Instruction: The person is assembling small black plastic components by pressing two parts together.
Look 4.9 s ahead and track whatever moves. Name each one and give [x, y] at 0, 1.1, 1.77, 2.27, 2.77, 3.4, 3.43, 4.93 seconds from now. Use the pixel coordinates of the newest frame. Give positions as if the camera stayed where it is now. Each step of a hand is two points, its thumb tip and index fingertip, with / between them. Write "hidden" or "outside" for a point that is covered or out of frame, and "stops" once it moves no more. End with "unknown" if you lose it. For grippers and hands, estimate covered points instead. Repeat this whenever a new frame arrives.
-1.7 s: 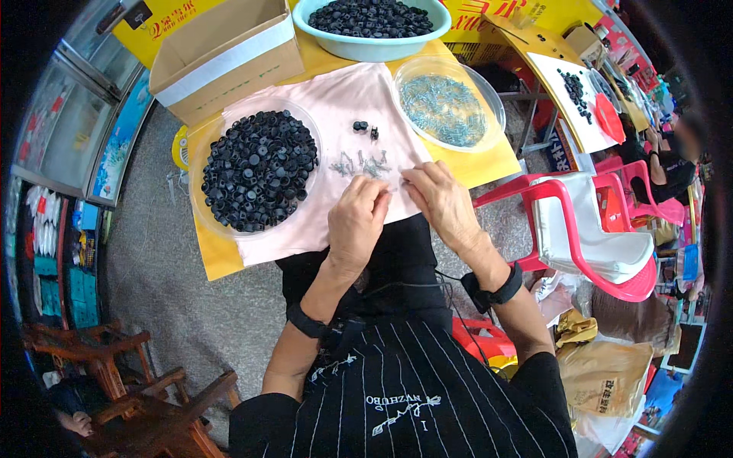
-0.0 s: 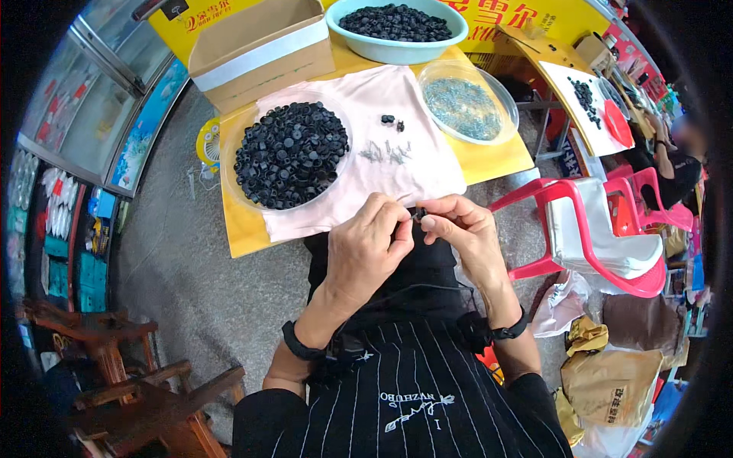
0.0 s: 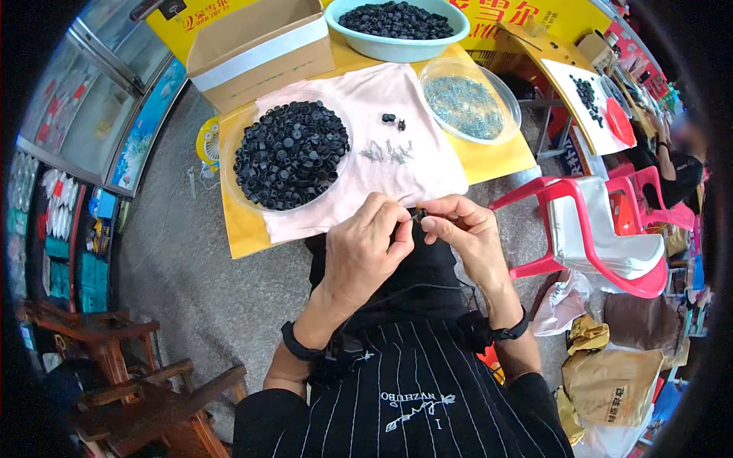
black plastic base piece: [419, 213] [417, 189] [417, 188] [408, 200] [411, 208] [423, 187] [423, 186] [416, 191]
round black plastic cap: hidden hidden [317, 163] [391, 191] [394, 195] [403, 190] [403, 190] [408, 194]
small metal spring: hidden [408, 194] [409, 195] [399, 203] [402, 211] [414, 190] [414, 190] hidden
left hand: [404, 225]/[400, 221] [304, 177]/[303, 168] [315, 170]/[312, 158] [384, 201]/[385, 182] [392, 203]/[389, 184] [400, 201]/[397, 183] [399, 201]/[397, 183] [402, 207]/[402, 187]
right hand: [427, 224]/[421, 207] [421, 196]/[417, 185] [420, 194]/[416, 185] [414, 209]/[408, 191] [416, 217]/[412, 198] [431, 192]/[420, 183] [430, 193]/[420, 182] [424, 200]/[418, 179]

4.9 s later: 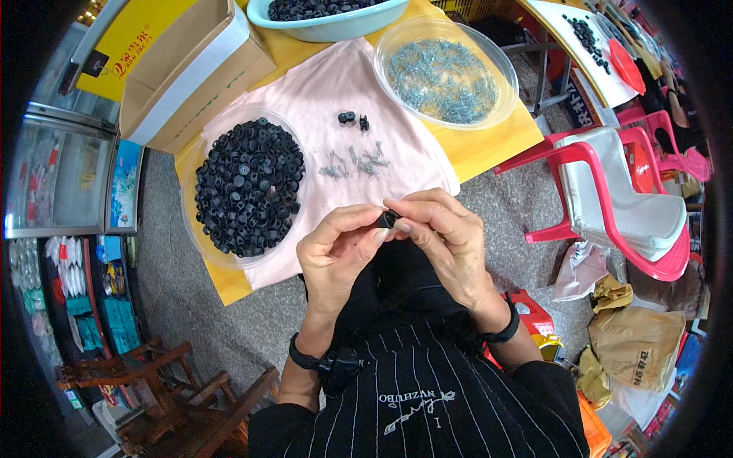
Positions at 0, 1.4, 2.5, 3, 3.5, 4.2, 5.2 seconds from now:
black plastic base piece: [392, 218] [397, 41] hidden hidden hidden hidden hidden
black plastic base piece: [350, 116] [350, 116] [381, 122] [407, 181] [400, 175] [401, 183] [387, 216]
round black plastic cap: [385, 220] [394, 44] hidden hidden hidden hidden hidden
small metal spring: hidden hidden hidden hidden [367, 167] [378, 205] [372, 222]
left hand: [380, 235]/[375, 213] [378, 209]/[376, 196] [366, 190]/[366, 178] [363, 175]/[364, 165] [358, 180]/[358, 167] [368, 208]/[363, 196] [373, 226]/[366, 220]
right hand: [403, 227]/[392, 203] [404, 65]/[398, 36] [391, 132]/[387, 124] [418, 190]/[406, 168] [410, 186]/[406, 166] [409, 193]/[404, 177] [400, 220]/[388, 207]

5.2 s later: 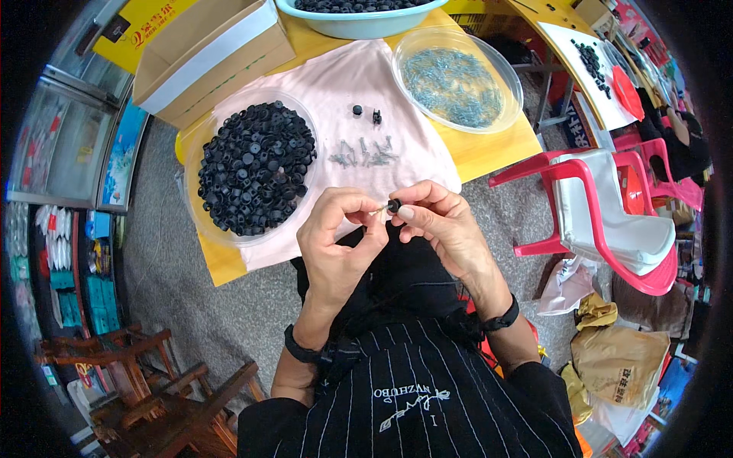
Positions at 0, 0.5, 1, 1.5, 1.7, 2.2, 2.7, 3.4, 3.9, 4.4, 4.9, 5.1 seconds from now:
black plastic base piece: [394, 205] [385, 195] [382, 194] [382, 208] [385, 207] [426, 207] [439, 195] [424, 197] stops
round black plastic cap: hidden hidden hidden [287, 180] [329, 188] [380, 201] [404, 203] [389, 203] [397, 205] [403, 203] stops
small metal spring: [379, 210] [382, 201] [382, 208] [378, 216] [377, 213] [407, 209] [419, 200] [403, 203] hidden hidden hidden hidden
left hand: [379, 214]/[373, 206] [369, 211]/[363, 196] [279, 196]/[271, 182] [293, 193]/[281, 176] [333, 201]/[322, 170] [379, 214]/[370, 187] [400, 216]/[395, 191] [381, 214]/[382, 191] [392, 215]/[388, 193] [398, 214]/[394, 191] stops
right hand: [406, 210]/[395, 198] [402, 202]/[393, 189] [398, 205]/[391, 193] [393, 217]/[385, 204] [395, 214]/[386, 201] [427, 214]/[415, 196] [443, 201]/[426, 185] [420, 215]/[418, 191] [418, 218]/[418, 194] [419, 215]/[420, 190] [423, 212]/[416, 192] [420, 209]/[413, 190]

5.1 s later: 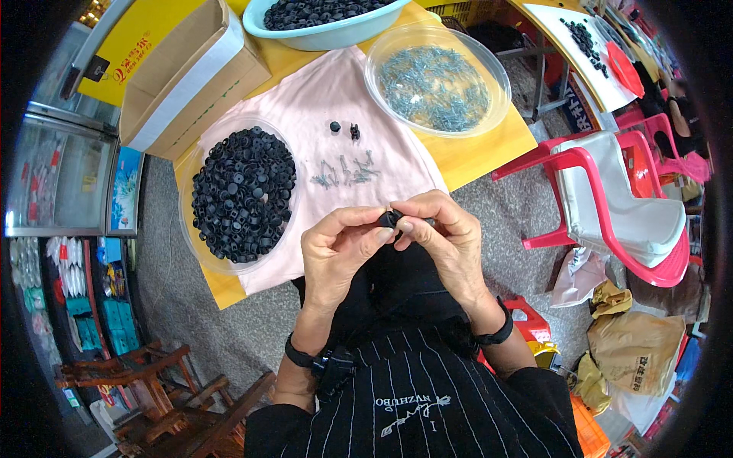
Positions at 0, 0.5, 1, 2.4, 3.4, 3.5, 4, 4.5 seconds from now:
black plastic base piece: [394, 218] [386, 217] [388, 221] [364, 196] hidden hidden hidden hidden
black plastic base piece: [334, 127] [334, 127] [334, 127] [334, 127] [334, 127] [334, 127] [388, 153] [407, 176]
round black plastic cap: [387, 220] [382, 221] [384, 223] [361, 198] hidden hidden hidden hidden
left hand: [384, 235]/[379, 212] [380, 236]/[372, 221] [384, 236]/[378, 224] [348, 202]/[363, 199] [363, 208]/[380, 208] [367, 207]/[381, 205] [376, 185]/[374, 174] [368, 175]/[367, 170]
right hand: [403, 226]/[394, 206] [389, 238]/[390, 203] [391, 240]/[391, 207] [369, 211]/[364, 183] [342, 101]/[340, 91] [343, 128]/[341, 116] [397, 160]/[395, 149] [414, 185]/[412, 170]

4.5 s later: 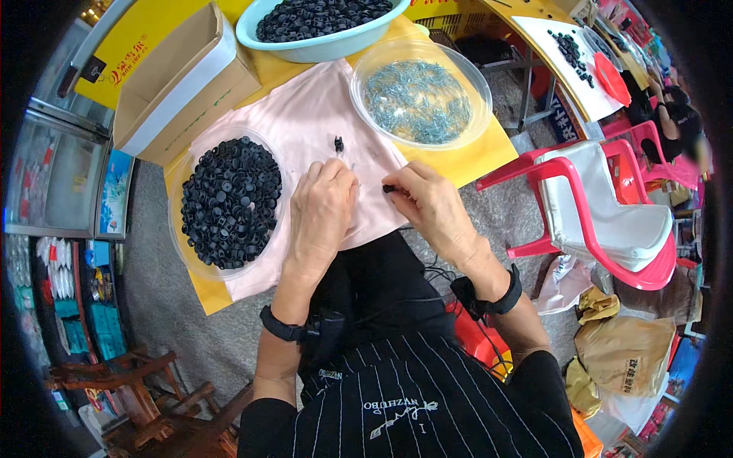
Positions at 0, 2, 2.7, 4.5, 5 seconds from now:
black plastic base piece: [388, 188] [364, 207] [346, 259] [365, 238] [367, 244]
small metal spring: hidden [360, 214] hidden [359, 244] [360, 247]
left hand: [352, 186]/[350, 182] [242, 201]/[236, 194] [339, 253]/[329, 221] [340, 266]/[333, 243] [338, 263]/[336, 242]
right hand: [396, 196]/[394, 182] [373, 213]/[368, 202] [360, 265]/[345, 243] [376, 246]/[363, 227] [373, 255]/[368, 232]

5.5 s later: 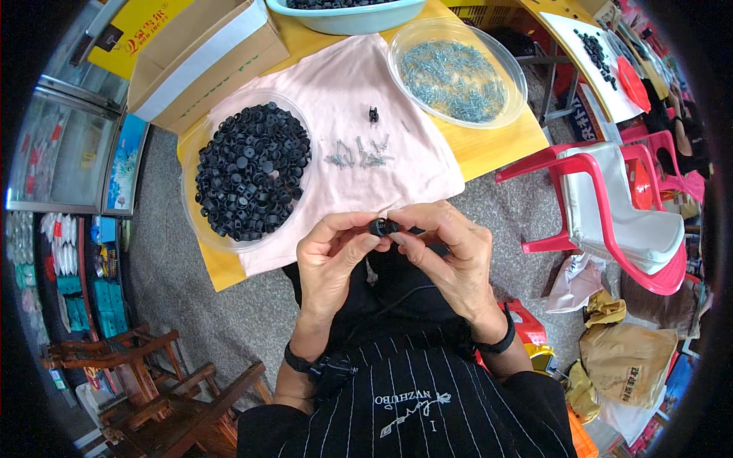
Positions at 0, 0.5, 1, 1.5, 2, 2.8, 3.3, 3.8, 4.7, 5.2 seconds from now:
black plastic base piece: [389, 226] [393, 221] [395, 219] [394, 211] [396, 211] outside hidden hidden hidden hidden
black plastic base piece: [373, 112] [373, 112] [373, 112] [373, 112] [373, 112] [373, 112] [372, 116] [371, 120] [413, 171] [414, 172]
round black plastic cap: [378, 227] [387, 223] [388, 221] [388, 215] [391, 214] outside hidden hidden hidden hidden
left hand: [370, 239]/[368, 216] [381, 236]/[378, 211] [382, 234]/[379, 213] [385, 231]/[380, 210] [390, 231]/[382, 215] [382, 202]/[381, 189] [381, 202]/[381, 191] [378, 200]/[379, 189] [397, 140]/[405, 128] [386, 157]/[387, 145]
right hand: [401, 239]/[398, 212] [409, 235]/[399, 211] [406, 229]/[399, 209] [401, 231]/[399, 199] [398, 227]/[401, 198] outside [380, 112]/[382, 109] [375, 126]/[373, 110] [421, 183]/[421, 176] [421, 184]/[417, 172]

